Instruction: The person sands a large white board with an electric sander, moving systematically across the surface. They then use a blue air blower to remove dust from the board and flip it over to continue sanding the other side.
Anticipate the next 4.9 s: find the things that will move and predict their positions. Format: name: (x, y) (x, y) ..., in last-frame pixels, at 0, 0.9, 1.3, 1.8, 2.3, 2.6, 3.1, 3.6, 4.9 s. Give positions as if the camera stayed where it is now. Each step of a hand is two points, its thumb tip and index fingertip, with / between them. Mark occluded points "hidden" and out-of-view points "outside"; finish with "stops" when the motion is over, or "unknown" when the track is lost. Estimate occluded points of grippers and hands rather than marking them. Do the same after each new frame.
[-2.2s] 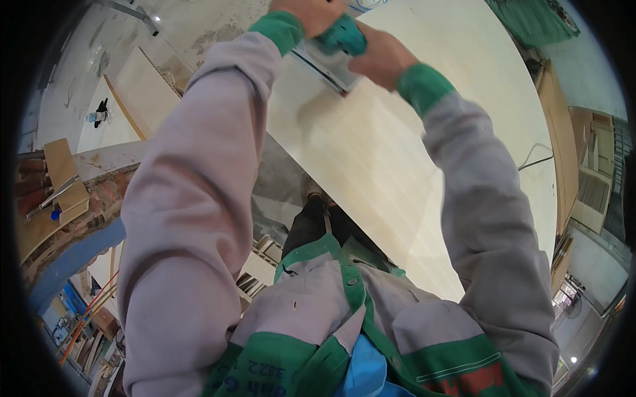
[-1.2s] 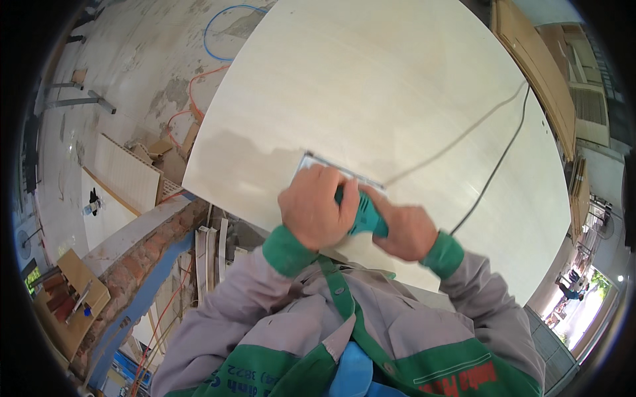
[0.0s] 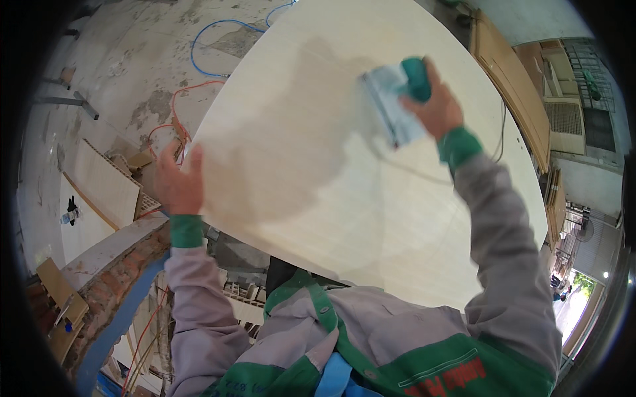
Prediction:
teal electric sander: (399, 97) (361, 37) (226, 94) (258, 250) (159, 173) (310, 247) (448, 301) (492, 248) (215, 132)
left hand: (199, 147)/(177, 142) (182, 162)/(186, 172) (183, 160)/(187, 165) (178, 180)/(194, 170) (134, 143)/(138, 130) (297, 241)/(289, 225) (399, 257)/(408, 236) (292, 214)/(280, 182) (159, 172)/(201, 175)
right hand: (403, 101)/(428, 59) (354, 27)/outside (230, 100)/(226, 39) (279, 272)/(262, 223) (164, 188)/(166, 168) (307, 276)/(302, 247) (442, 312)/(470, 297) (495, 245)/(516, 239) (214, 144)/(221, 73)

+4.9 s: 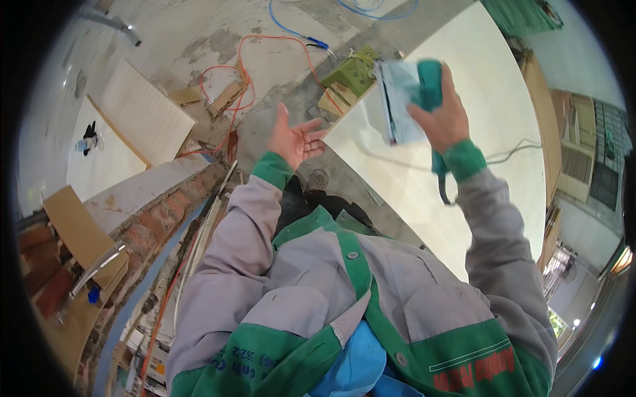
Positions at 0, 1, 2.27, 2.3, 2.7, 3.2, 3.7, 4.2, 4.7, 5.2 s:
teal electric sander: (413, 99) (467, 95) (510, 42) (514, 47) (504, 40) (508, 43) (501, 63) (492, 17) (499, 25) (505, 56)
left hand: (280, 106)/(323, 123) (288, 105)/(292, 98) outside outside (461, 3)/(458, 0) (460, 8)/(449, 15) (458, 6)/(452, 17) (511, 30)/(505, 29) (518, 43)/(508, 38) (508, 53)/(504, 57)
right hand: (408, 108)/(440, 62) (466, 94)/(503, 92) (503, 41)/(526, 53) (511, 47)/(534, 62) (499, 39)/(521, 57) (504, 39)/(525, 65) (500, 60)/(519, 89) (483, 12)/(491, 28) (499, 24)/(500, 35) (500, 49)/(519, 80)

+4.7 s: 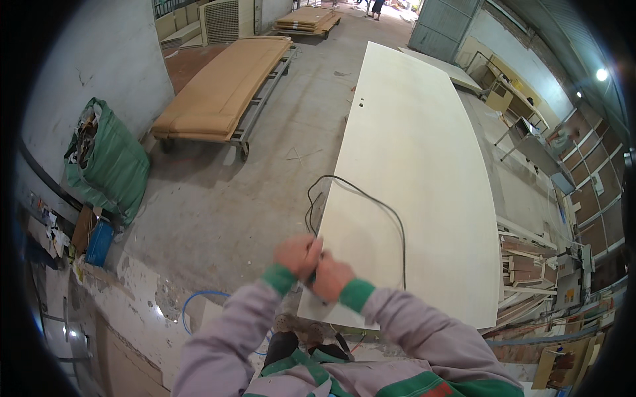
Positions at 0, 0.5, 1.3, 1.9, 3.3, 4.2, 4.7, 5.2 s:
teal electric sander: (312, 275) (370, 260) (401, 295) (367, 214) (331, 157) (331, 207) (355, 208) (355, 208)
left hand: (321, 243)/(313, 252) (286, 219)/(280, 214) (287, 253)/(289, 253) (318, 155)/(318, 154) (231, 168)/(220, 177) (253, 179)/(251, 172) (248, 183)/(249, 176) (278, 217)/(297, 222)
right hand: (313, 276)/(317, 263) (366, 267)/(393, 234) (402, 290)/(440, 296) (360, 216)/(397, 211) (312, 164)/(317, 176) (328, 211)/(326, 215) (303, 222)/(311, 228) (239, 285)/(239, 295)

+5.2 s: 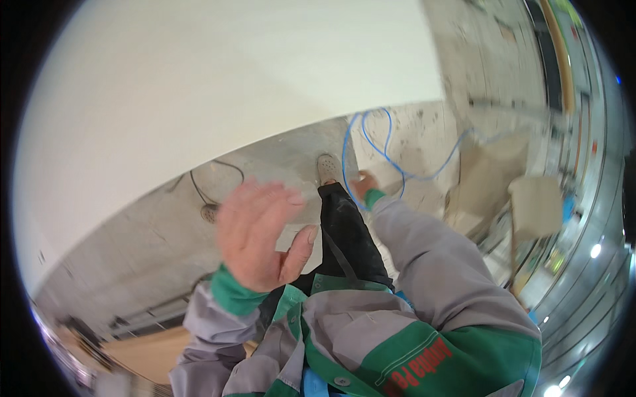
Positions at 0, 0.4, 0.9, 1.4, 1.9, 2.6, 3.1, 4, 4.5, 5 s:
blue air blow gun with hose: hidden (347, 40) (347, 40) (347, 40) (360, 73) (536, 98) (532, 151) outside hidden hidden
left hand: (294, 230)/(286, 195) (357, 76)/(390, 13) (348, 93)/(345, 23) (339, 93)/(318, 24) (353, 106)/(320, 35) (383, 111)/(373, 30) (411, 86)/(392, 47) outside unknown
right hand: (350, 181)/(358, 173) (383, 213)/(386, 212) (364, 113)/(363, 113) (344, 54)/(349, 43) (364, 81)/(364, 77) (510, 104)/(489, 92) (508, 147)/(488, 156) outside unknown

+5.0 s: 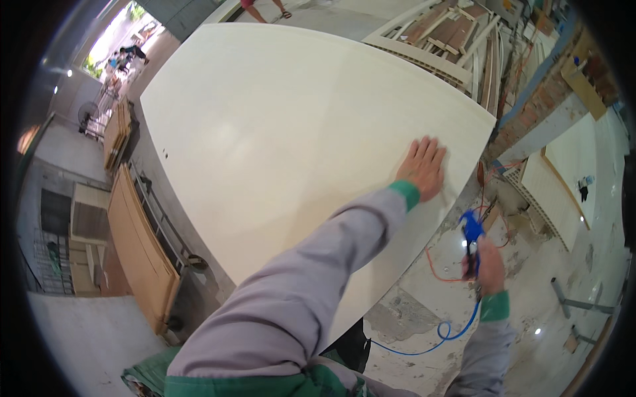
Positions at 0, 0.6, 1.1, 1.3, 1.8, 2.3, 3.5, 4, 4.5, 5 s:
blue air blow gun with hose: (471, 232) (365, 351) (249, 244) (230, 195) (239, 224) (365, 126) (172, 155) (167, 136) (253, 54) (176, 83)
left hand: (441, 169)/(441, 148) (231, 235)/(227, 210) (205, 164)/(196, 150) (217, 179)/(221, 158) (195, 195)/(199, 175) (191, 160)/(193, 139) (165, 133)/(167, 121) (163, 115)/(164, 105) (161, 98)/(163, 90) (160, 96)/(163, 88)
right hand: (482, 237)/(472, 247) (369, 349)/(354, 343) (251, 249)/(242, 259) (231, 196)/(230, 210) (247, 224)/(239, 237) (366, 121)/(351, 127) (171, 155)/(170, 165) (163, 138)/(168, 147) (255, 51)/(254, 61) (175, 84)/(174, 92)

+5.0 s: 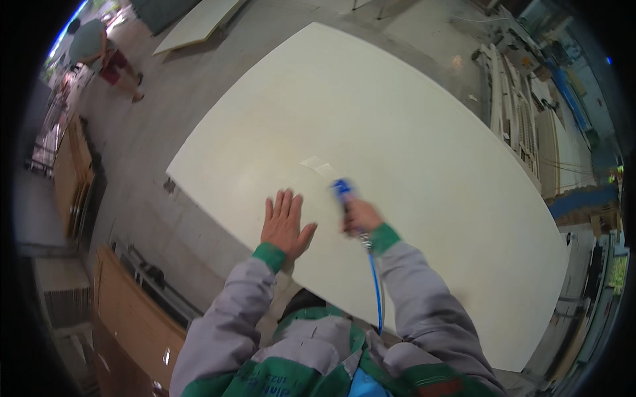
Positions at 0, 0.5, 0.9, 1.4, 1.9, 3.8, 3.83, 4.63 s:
blue air blow gun with hose: (344, 193) (382, 285) (304, 264) (296, 195) (332, 76) (286, 261) (289, 260) (276, 210)
left hand: (314, 226)/(297, 195) (278, 239)/(269, 211) (232, 193)/(206, 175) (216, 147)/(199, 132) (211, 121)/(211, 131) (236, 210)/(224, 188) (236, 211)/(224, 189) (209, 167)/(196, 150)
right hand: (349, 198)/(347, 215) (381, 288)/(371, 296) (304, 266)/(297, 281) (298, 195)/(304, 218) (334, 78)/(330, 95) (291, 256)/(285, 275) (293, 256)/(286, 275) (280, 202)/(269, 217)

